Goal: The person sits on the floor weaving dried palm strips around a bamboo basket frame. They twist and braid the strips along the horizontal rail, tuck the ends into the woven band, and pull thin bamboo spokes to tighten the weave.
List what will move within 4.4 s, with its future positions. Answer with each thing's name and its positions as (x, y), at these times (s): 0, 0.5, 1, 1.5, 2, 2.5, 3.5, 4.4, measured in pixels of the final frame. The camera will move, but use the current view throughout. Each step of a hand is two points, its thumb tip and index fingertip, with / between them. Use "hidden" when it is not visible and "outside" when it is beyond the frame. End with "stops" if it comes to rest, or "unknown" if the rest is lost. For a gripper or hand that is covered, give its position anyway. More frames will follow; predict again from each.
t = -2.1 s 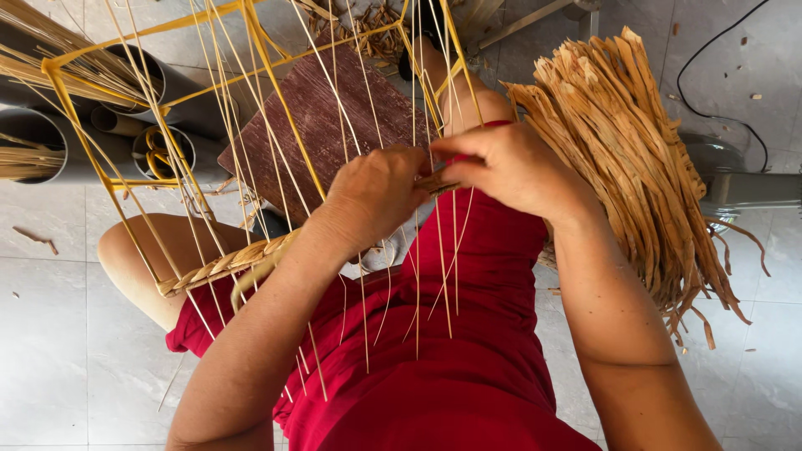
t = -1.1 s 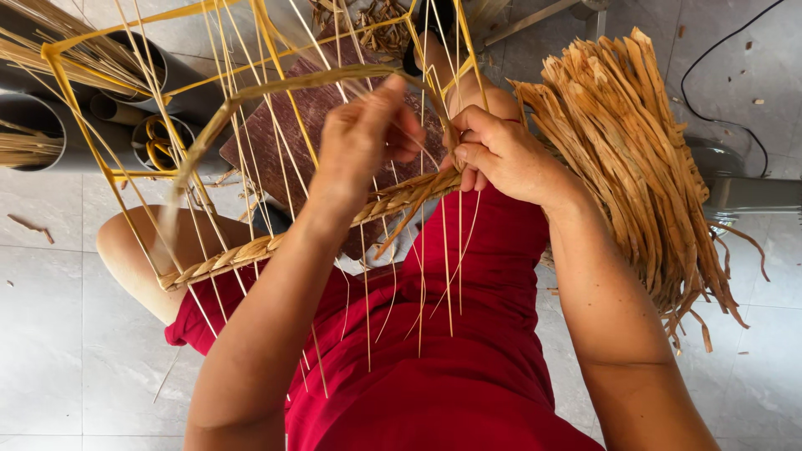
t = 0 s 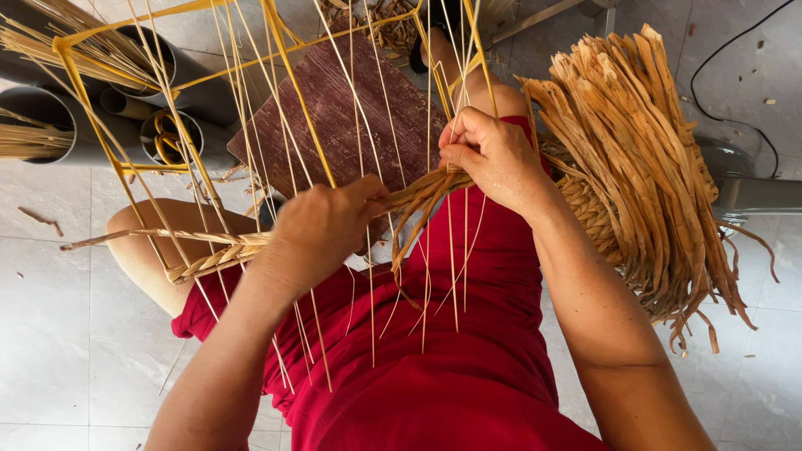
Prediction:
long thin dried palm strip: (232, 238) (238, 217) (244, 213) (244, 213) (244, 213) (244, 213) (240, 206) (339, 68)
short dried palm strip: (410, 232) (400, 279) (389, 198) (376, 108) (383, 90) (395, 166) (283, 206) hidden
left hand: (379, 199)/(371, 195) (439, 198)/(416, 178) (424, 168)/(413, 163) (429, 157)/(410, 176) (403, 115)/(413, 142) (358, 174)/(352, 120) (390, 194)/(404, 172) (402, 158)/(391, 165)
right hand: (444, 148)/(448, 146) (445, 150)/(444, 132) (432, 180)/(427, 165) (429, 157)/(431, 153) (442, 153)/(436, 151) (424, 165)/(415, 160) (445, 123)/(438, 119) (414, 164)/(414, 149)

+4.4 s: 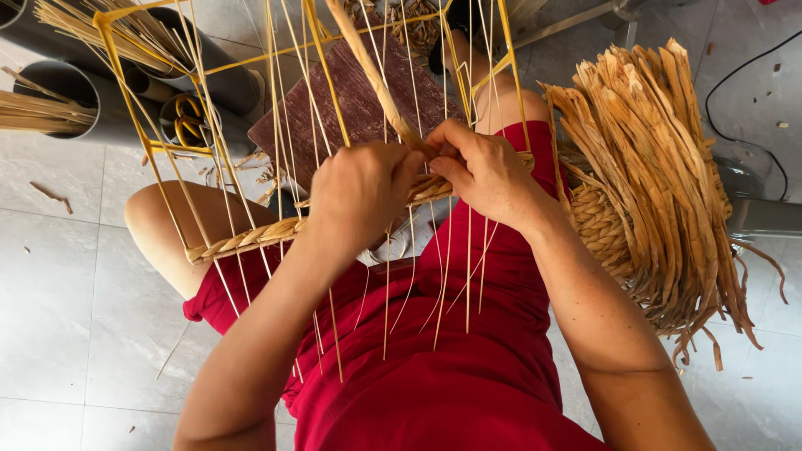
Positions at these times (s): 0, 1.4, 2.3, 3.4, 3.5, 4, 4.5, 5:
long thin dried palm strip: (366, 63) (268, 193) (252, 199) hidden hidden (433, 62) (309, 249) (285, 252)
short dried palm strip: hidden (424, 215) (401, 187) (378, 147) (373, 164) (317, 184) (344, 192) (344, 192)
left hand: (424, 155)/(411, 162) (404, 200)/(379, 202) (393, 182)/(374, 181) (400, 175)/(393, 155) (394, 175)/(378, 147) (372, 199)/(363, 192) (267, 296)/(252, 274) (176, 290)/(159, 262)
right hand: (432, 163)/(434, 148) (422, 159)/(429, 151) (414, 183)/(406, 164) (408, 167)/(403, 161) (413, 165)/(401, 158) (407, 163)/(410, 157) (537, 127)/(538, 114) (636, 141)/(648, 133)

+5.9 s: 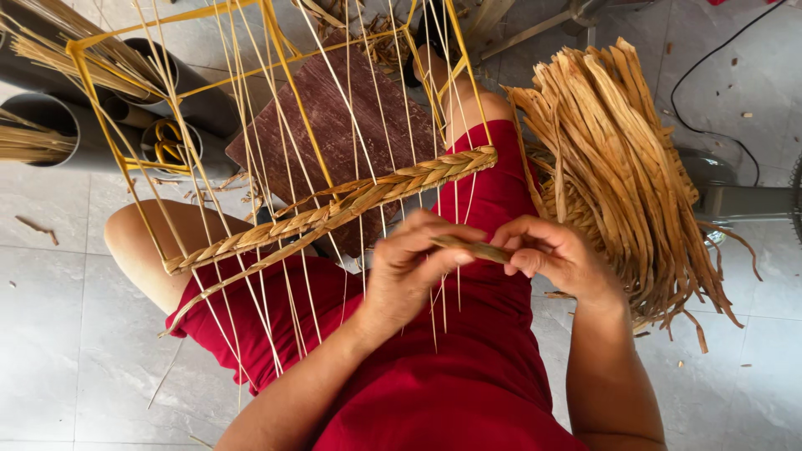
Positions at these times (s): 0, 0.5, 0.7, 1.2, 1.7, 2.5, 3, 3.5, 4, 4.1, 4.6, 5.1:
long thin dried palm strip: (263, 262) (263, 262) (263, 262) (263, 262) (263, 262) (249, 287) (192, 231) (314, 87) (222, 155) (214, 181) (210, 220) (194, 232)
wide pale dried palm strip: (476, 249) (228, 352) (159, 380) (207, 298) (223, 292) (194, 270) (194, 270) (194, 270) (194, 270) (194, 270) (219, 296) (154, 222)
right hand: (515, 256)/(499, 239) (570, 186)/(560, 175) (557, 166)/(547, 153) (377, 157)/(377, 145) (410, 181)/(411, 177) (379, 148)/(386, 152) (372, 191)/(365, 179) (378, 174)/(380, 164) (366, 178)/(362, 174) (365, 179)/(354, 173) (369, 166)/(368, 156) (349, 196)/(350, 186)

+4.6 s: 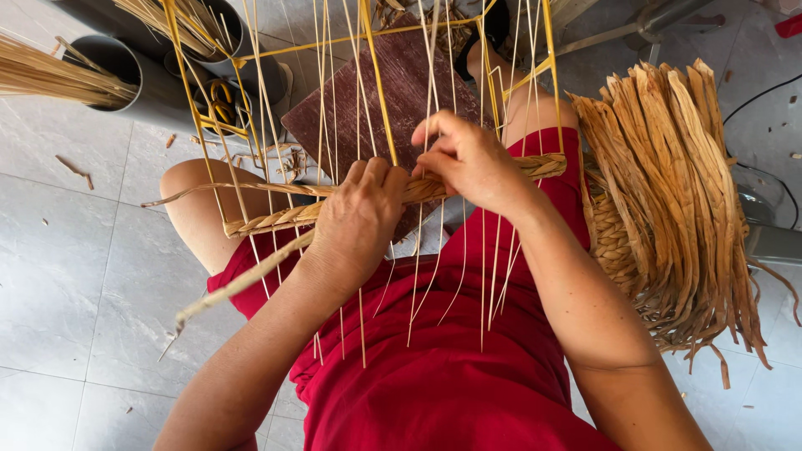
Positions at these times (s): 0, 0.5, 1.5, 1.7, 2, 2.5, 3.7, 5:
long thin dried palm strip: (263, 187) (237, 206) stops
wide pale dried palm strip: (269, 263) (231, 182) (336, 56) (326, 66) (333, 66) (336, 54) (323, 165) (281, 212)
left hand: (393, 206)/(394, 187) (380, 178)/(378, 167) (408, 184)/(398, 180) (405, 173)/(389, 173) (398, 193)/(383, 191) (397, 145)/(417, 142) (306, 207)/(311, 210) (500, 243)/(512, 258)
right hand: (422, 155)/(422, 144) (400, 182)/(401, 172) (415, 158)/(415, 139) (416, 178)/(403, 151) (408, 169)/(412, 150) (403, 149)/(409, 145) (545, 139)/(537, 132) (530, 271)/(520, 277)

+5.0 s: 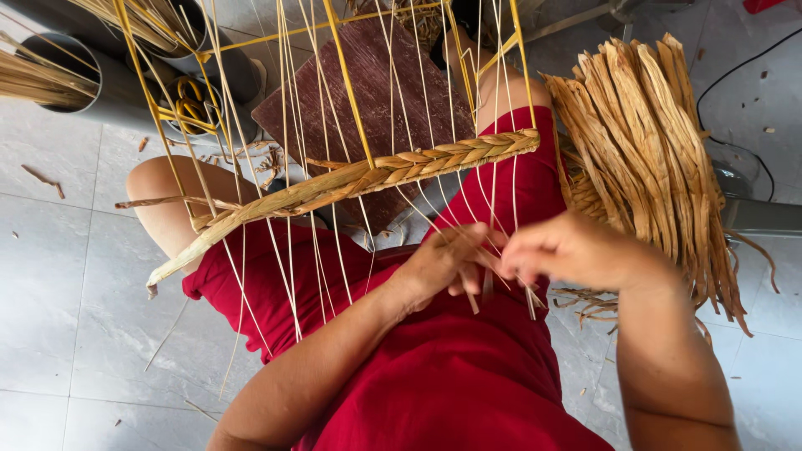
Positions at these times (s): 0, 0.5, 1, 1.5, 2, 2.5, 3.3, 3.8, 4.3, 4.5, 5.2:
long thin dried palm strip: (207, 202) (207, 202) (207, 202) (207, 202) (207, 202) (207, 202) (207, 202) (207, 202) (207, 202) (207, 202) (238, 210)
left hand: (481, 229)/(496, 243) (406, 208)/(418, 204) (430, 201)/(445, 200) (437, 197)/(451, 195) (453, 191)/(462, 187) (471, 185)/(476, 186) (497, 190)/(499, 185) (523, 199)/(528, 190) (521, 225)/(519, 215) (467, 305)/(453, 253) (357, 212)/(350, 207)
right hand: (512, 255)/(503, 262) (387, 128)/(392, 133) (373, 100)/(379, 103) (395, 94)/(404, 102) (407, 101)/(416, 111) (426, 104)/(431, 111) (485, 90)/(495, 101) (502, 80)/(503, 84) (509, 88)/(508, 65) (524, 106)/(516, 99) (385, 157)/(367, 141)

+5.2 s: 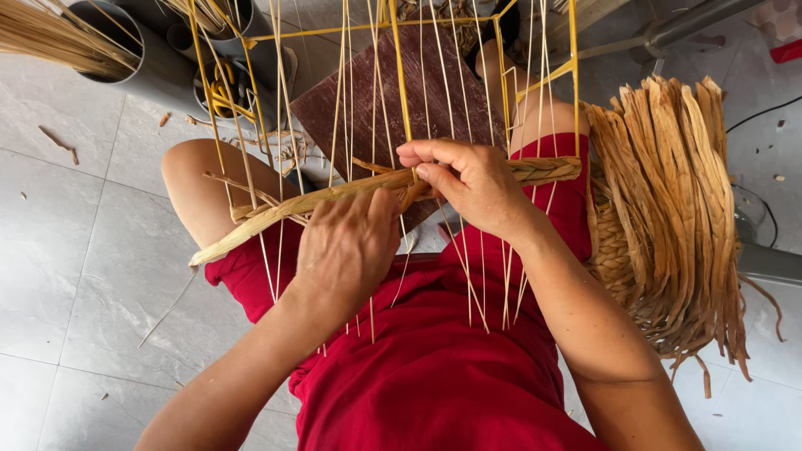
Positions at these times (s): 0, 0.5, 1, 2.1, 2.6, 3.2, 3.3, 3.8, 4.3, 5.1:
long thin dried palm strip: (276, 203) (248, 206) (328, 86) (218, 209) (195, 203) (195, 203) (195, 203) (196, 239) (198, 263) (299, 191)
wide pale dried palm strip: (294, 205) (294, 205) (294, 205) (358, 207) (357, 191) (257, 121) (248, 117) (116, 155) (337, 189) (216, 318)
left hand: (385, 216)/(380, 210) (187, 231)/(193, 206) (388, 150)/(392, 159) (368, 220)/(360, 158) (360, 191)/(341, 188) (375, 154)/(384, 162) (376, 128)/(382, 146) (173, 135)/(237, 109) (323, 202)/(310, 181) (294, 184)/(305, 178)
right hand: (419, 165)/(404, 147) (404, 188)/(391, 162) (404, 167)/(404, 153) (393, 158)/(396, 153) (376, 191)/(368, 168) (390, 165)/(386, 149) (395, 162)/(392, 146) (374, 168)/(365, 166) (368, 164)/(374, 154) (360, 186)/(352, 170)

